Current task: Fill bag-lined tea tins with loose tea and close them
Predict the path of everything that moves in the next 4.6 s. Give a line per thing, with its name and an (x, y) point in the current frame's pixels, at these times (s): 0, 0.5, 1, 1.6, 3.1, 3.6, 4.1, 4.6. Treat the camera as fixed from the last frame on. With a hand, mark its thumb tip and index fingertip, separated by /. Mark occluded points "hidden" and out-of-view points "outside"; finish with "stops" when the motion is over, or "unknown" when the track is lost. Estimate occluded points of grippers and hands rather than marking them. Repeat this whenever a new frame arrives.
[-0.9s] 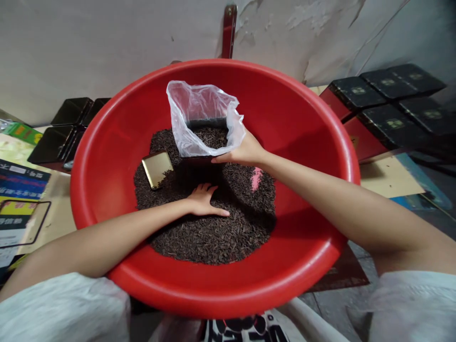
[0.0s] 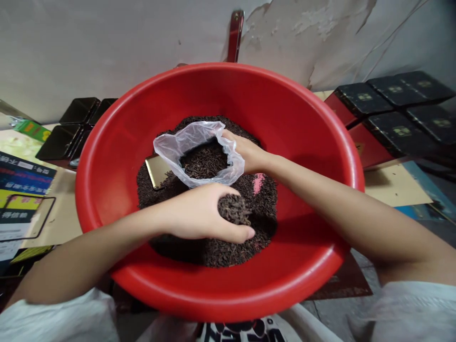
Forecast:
red tea tin: (205, 168) (207, 175) (207, 174) (208, 171) (210, 162) (210, 169) (208, 172) (212, 180)
clear plastic liner bag: (200, 153) (204, 164) (204, 153) (202, 149) (219, 113) (213, 129) (209, 140) (211, 141)
handful of loose tea: (233, 210) (209, 128) (202, 145) hidden hidden hidden hidden hidden
left hand: (248, 232)/(238, 224) (221, 134)/(213, 132) (202, 149)/(207, 144) (207, 168)/(213, 164) (191, 135)/(174, 83) (207, 158)/(208, 129) (200, 139)/(196, 142) (219, 145)/(209, 142)
right hand: (216, 176)/(204, 139) (218, 175)/(205, 137) (221, 178)/(205, 135) (221, 176)/(206, 134) (216, 155)/(216, 118) (231, 152)/(218, 131) (214, 144)/(223, 147) (214, 146)/(214, 149)

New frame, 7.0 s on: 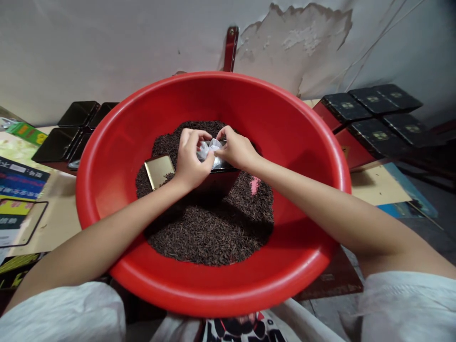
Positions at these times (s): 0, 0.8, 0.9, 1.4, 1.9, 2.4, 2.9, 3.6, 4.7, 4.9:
clear plastic liner bag: (211, 152) (208, 157) (207, 158) (210, 158) (199, 160) (199, 158) (200, 158) (206, 153) (214, 149) (211, 154)
black tin lid with gold inside: (160, 172) (160, 172) (160, 172) (160, 172) (161, 172) (160, 153) (163, 111) (212, 133) (238, 142) (240, 155)
left hand: (211, 152)/(212, 143) (211, 177)/(204, 162) (210, 176)/(205, 162) (202, 178)/(202, 157) (166, 161)/(161, 150) (155, 142)/(154, 141) (155, 110)/(163, 111) (182, 134)/(187, 130) (213, 159)/(216, 135) (202, 150)/(210, 137)
right hand: (215, 153)/(217, 140) (212, 146)/(208, 145) (209, 156)/(208, 160) (211, 183)/(207, 157) (205, 182)/(203, 152) (202, 178)/(202, 153) (210, 156)/(209, 162) (242, 107)/(220, 111) (238, 150)/(235, 149) (240, 148)/(243, 145)

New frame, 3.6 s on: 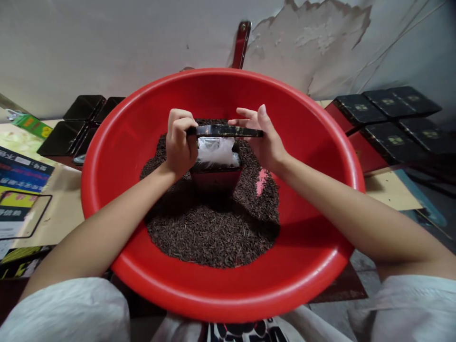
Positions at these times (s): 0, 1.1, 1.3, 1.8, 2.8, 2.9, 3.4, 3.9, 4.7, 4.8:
clear plastic liner bag: (216, 152) (223, 148) (219, 153) (218, 147) (222, 151) (220, 148) (221, 145) (220, 149) stops
black tin lid with gold inside: (224, 131) (245, 142) (247, 155) (258, 175) stops
left hand: (193, 131)/(196, 128) (221, 158)/(225, 134) (210, 149)/(220, 136) (206, 139)/(206, 139) (210, 160)/(207, 148) (210, 163)/(211, 143) (210, 159)/(216, 143) (221, 153)/(212, 150) (215, 158)/(213, 149) (215, 157)/(213, 149)
right hand: (256, 105)/(230, 108) (245, 150)/(242, 149) (247, 148)/(250, 145) (224, 166)/(226, 152) (238, 166)/(238, 151) (242, 166)/(232, 150) (230, 151)/(239, 140) (234, 137)/(230, 127) (226, 152)/(227, 158) (227, 153)/(227, 160)

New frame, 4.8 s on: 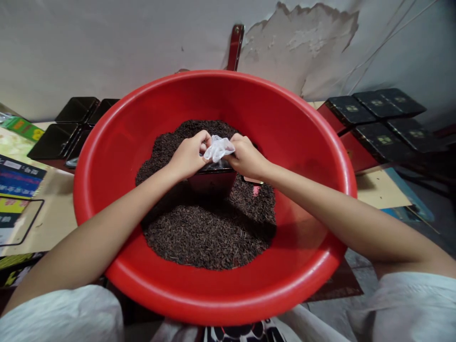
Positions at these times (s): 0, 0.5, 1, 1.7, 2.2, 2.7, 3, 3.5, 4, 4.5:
clear plastic liner bag: (219, 149) (217, 146) (218, 149) (214, 153) (216, 154) (213, 156) (214, 157) (215, 157) (218, 159) (219, 156)
black tin lid with gold inside: (252, 177) (252, 177) (252, 177) (252, 177) (252, 177) (252, 177) (252, 177) (252, 177) (252, 177) (252, 167)
left hand: (210, 159)/(208, 151) (214, 158)/(211, 147) (215, 158)/(221, 157) (202, 156)/(206, 154) (214, 160)/(210, 153) (214, 149)/(212, 151) (209, 149)/(209, 138) (220, 166)/(215, 151) (216, 183)/(213, 161) (219, 176)/(224, 141)
right hand: (222, 154)/(223, 161) (218, 154)/(217, 155) (222, 153)/(217, 158) (220, 152)/(221, 158) (222, 153)/(216, 155) (211, 148)/(226, 161) (214, 149)/(216, 146) (220, 154)/(220, 155) (244, 134)/(247, 139) (234, 175)/(254, 159)

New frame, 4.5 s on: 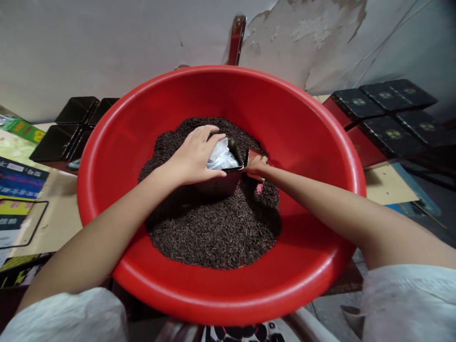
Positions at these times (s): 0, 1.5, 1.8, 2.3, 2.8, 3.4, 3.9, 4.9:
black tin lid with gold inside: (255, 164) (226, 157) (222, 156) (218, 156) (209, 157) (215, 156) stops
left hand: (223, 175)/(227, 139) (213, 180)/(228, 134) (214, 176)/(215, 136) (211, 184)/(213, 136) (206, 160)/(196, 140) (199, 141)/(206, 152) unknown
right hand: (237, 173)/(257, 157) (218, 131)/(215, 133) (216, 148)/(212, 137) (215, 149)/(213, 140) (213, 182)/(199, 145) (205, 180)/(197, 154) (203, 177)/(193, 163) (224, 135)/(215, 150)

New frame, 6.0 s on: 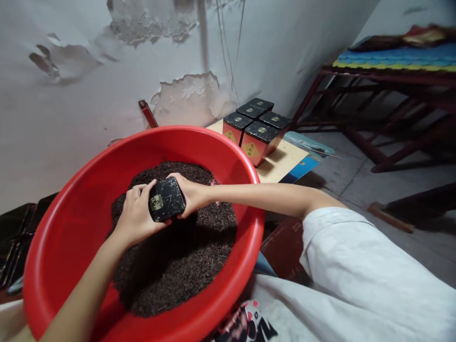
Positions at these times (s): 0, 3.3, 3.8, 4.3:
red tea tin: (168, 211) (232, 143) stops
black tin lid with gold inside: (166, 199) (229, 132) stops
left hand: (169, 217)/(155, 181) (237, 137)/(232, 131) (235, 133)/(229, 128) (249, 127)/(248, 125)

